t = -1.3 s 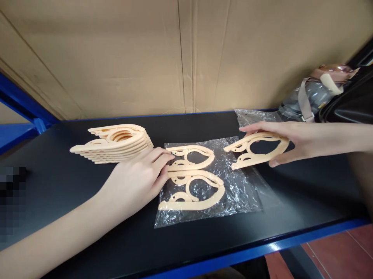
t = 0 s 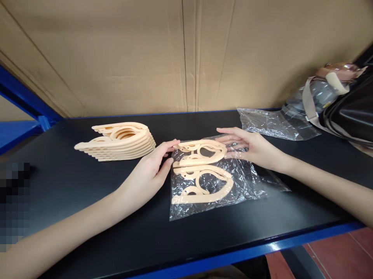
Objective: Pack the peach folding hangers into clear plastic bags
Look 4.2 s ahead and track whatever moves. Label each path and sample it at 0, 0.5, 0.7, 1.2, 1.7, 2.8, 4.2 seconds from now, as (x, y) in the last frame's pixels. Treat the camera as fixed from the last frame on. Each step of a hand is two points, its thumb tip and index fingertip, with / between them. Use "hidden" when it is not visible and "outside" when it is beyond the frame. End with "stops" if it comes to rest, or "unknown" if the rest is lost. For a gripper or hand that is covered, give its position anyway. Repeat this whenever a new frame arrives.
peach folding hanger: (201, 151) (200, 152) (199, 151) (198, 151) (198, 151) (192, 145) (192, 145)
peach folding hanger: (114, 134) (114, 134) (114, 134) (114, 134) (114, 134) (114, 134) (152, 129)
clear plastic bag: (217, 175) (216, 175) (215, 175) (214, 173) (214, 173) (213, 165) (210, 167)
left hand: (174, 158)/(180, 144) (173, 157)/(179, 143) (172, 160)/(174, 144) (171, 161)/(173, 141) (168, 163)/(175, 139) (185, 197)/(188, 188) (157, 150)/(147, 112)
right hand: (225, 157)/(216, 131) (221, 159)/(214, 133) (220, 159)/(215, 134) (218, 158)/(214, 138) (218, 157)/(214, 139) (232, 160)/(215, 132) (234, 149)/(224, 132)

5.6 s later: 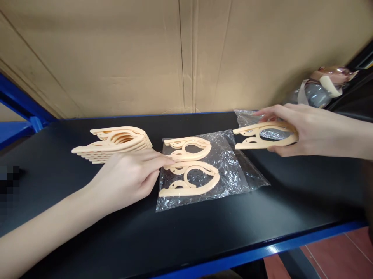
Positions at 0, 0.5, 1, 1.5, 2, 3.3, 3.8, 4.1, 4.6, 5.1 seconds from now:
peach folding hanger: (266, 135) (244, 159) (222, 170) (211, 176) (196, 178) (190, 178) (187, 180) (187, 180) stops
left hand: (155, 165)/(174, 166) (155, 168)/(177, 166) (151, 165)/(174, 166) (159, 163)/(176, 161) (145, 164)/(152, 170) (156, 195)/(141, 204) (163, 185)/(131, 197) (160, 162)/(139, 175) (138, 129)/(129, 117) (118, 147)/(114, 123)
right hand: (268, 143)/(255, 116) (255, 170)/(232, 139) (236, 185)/(213, 141) (242, 183)/(215, 143) (227, 187)/(206, 148) (219, 185)/(203, 154) (218, 185)/(201, 157) (218, 184)/(201, 159) (218, 184)/(202, 161) (236, 149)/(221, 131)

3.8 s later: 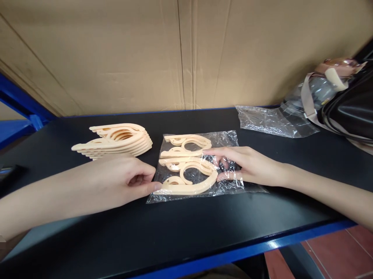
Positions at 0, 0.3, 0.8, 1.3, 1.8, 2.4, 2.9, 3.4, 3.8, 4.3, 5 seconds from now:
peach folding hanger: (111, 136) (111, 136) (111, 136) (113, 135) (115, 133) (120, 140) (125, 134) (203, 191) (202, 185) (203, 175) (271, 132)
left hand: (163, 181)/(131, 193) (160, 158)/(138, 171) (136, 125)/(127, 114) (117, 143)/(113, 120) (122, 139)/(117, 123) (127, 156)/(124, 127) (129, 147)/(127, 119) (197, 206)/(198, 170) (202, 201)/(199, 166) (197, 191)/(196, 158) (184, 175)/(188, 146)
right hand: (219, 180)/(201, 153) (218, 180)/(201, 155) (218, 180)/(202, 157) (237, 145)/(222, 126) (240, 140)/(230, 122) (238, 140)/(229, 123) (238, 141)/(228, 124) (217, 229)/(202, 172) (214, 206)/(198, 166) (216, 195)/(201, 154) (273, 142)/(256, 111)

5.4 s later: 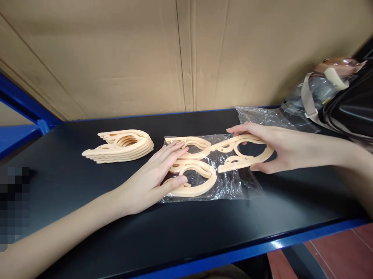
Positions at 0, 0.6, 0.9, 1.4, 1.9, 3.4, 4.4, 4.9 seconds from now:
peach folding hanger: (243, 153) (211, 161) (208, 159) (196, 159) (192, 162) hidden hidden hidden
clear plastic bag: (204, 167) (204, 168) (204, 168) (202, 167) (204, 166) (212, 176) (205, 173) (201, 163)
left hand: (187, 177)/(189, 150) (188, 179)/(197, 154) (189, 181)/(194, 154) (185, 172)/(190, 149) (185, 173)/(196, 151) (218, 206)/(234, 184) (241, 238)/(245, 224) (208, 205)/(199, 211)
right hand: (251, 168)/(228, 133) (228, 177)/(211, 134) (231, 174)/(213, 132) (225, 163)/(210, 133) (216, 168)/(206, 139) (223, 135)/(219, 130) (218, 140)/(220, 144) (224, 134)/(225, 139)

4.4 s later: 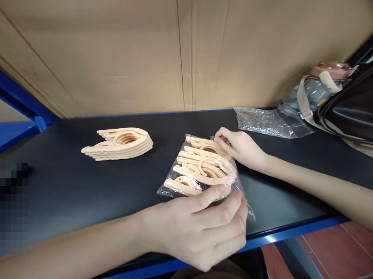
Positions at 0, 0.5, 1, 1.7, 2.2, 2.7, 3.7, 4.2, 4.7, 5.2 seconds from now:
clear plastic bag: (202, 170) (199, 161) (199, 156) (196, 155) (193, 153) (191, 138) (186, 119) stops
clear plastic bag: (270, 122) (270, 122) (270, 122) (270, 122) (270, 122) (270, 122) (230, 194) (207, 188) (199, 188) (198, 186)
left hand: (236, 232)/(240, 220) (205, 201)/(197, 207) (205, 177)/(203, 179) (202, 176)/(212, 158) (201, 173)/(211, 156) (198, 152)/(203, 140) (206, 136)/(199, 120) (199, 137)/(198, 122) (187, 194)/(190, 158) (188, 188)/(189, 150)
right hand: (216, 139)/(218, 143) (222, 133)/(222, 138) (228, 134)/(222, 140) (218, 146)/(208, 139) (218, 149)/(207, 139) (217, 147)/(209, 132) (252, 218)/(231, 219) (225, 213)/(202, 194) (225, 156)/(214, 154) (220, 164)/(226, 171)

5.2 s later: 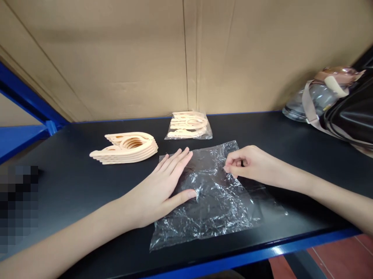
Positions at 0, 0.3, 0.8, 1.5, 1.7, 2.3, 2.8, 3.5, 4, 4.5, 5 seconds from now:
peach folding hanger: (125, 144) (125, 144) (125, 144) (125, 144) (125, 144) (125, 144) (125, 144) (125, 144) (126, 143) (128, 137) (208, 194)
clear plastic bag: (205, 192) (224, 173) (224, 173) (219, 190) (219, 191) (214, 193) (216, 191) (211, 190) (204, 183) (205, 184) (207, 162)
left hand: (194, 193)/(195, 154) (191, 195)/(188, 153) (195, 197)/(182, 156) (177, 225)/(177, 154) (176, 226)/(178, 153) (185, 178)/(182, 148) (186, 178)/(187, 149) (189, 188)/(194, 145) (129, 152)/(126, 130) (135, 149)/(128, 128) (206, 210)/(201, 173)
right hand: (226, 169)/(232, 177) (234, 146)/(238, 154) (230, 143)/(237, 154) (235, 205)/(207, 176) (235, 219)/(204, 168) (231, 232)/(198, 176) (230, 218)/(202, 173) (256, 200)/(222, 162) (240, 161)/(236, 160) (238, 160)/(232, 157) (218, 233)/(217, 188)

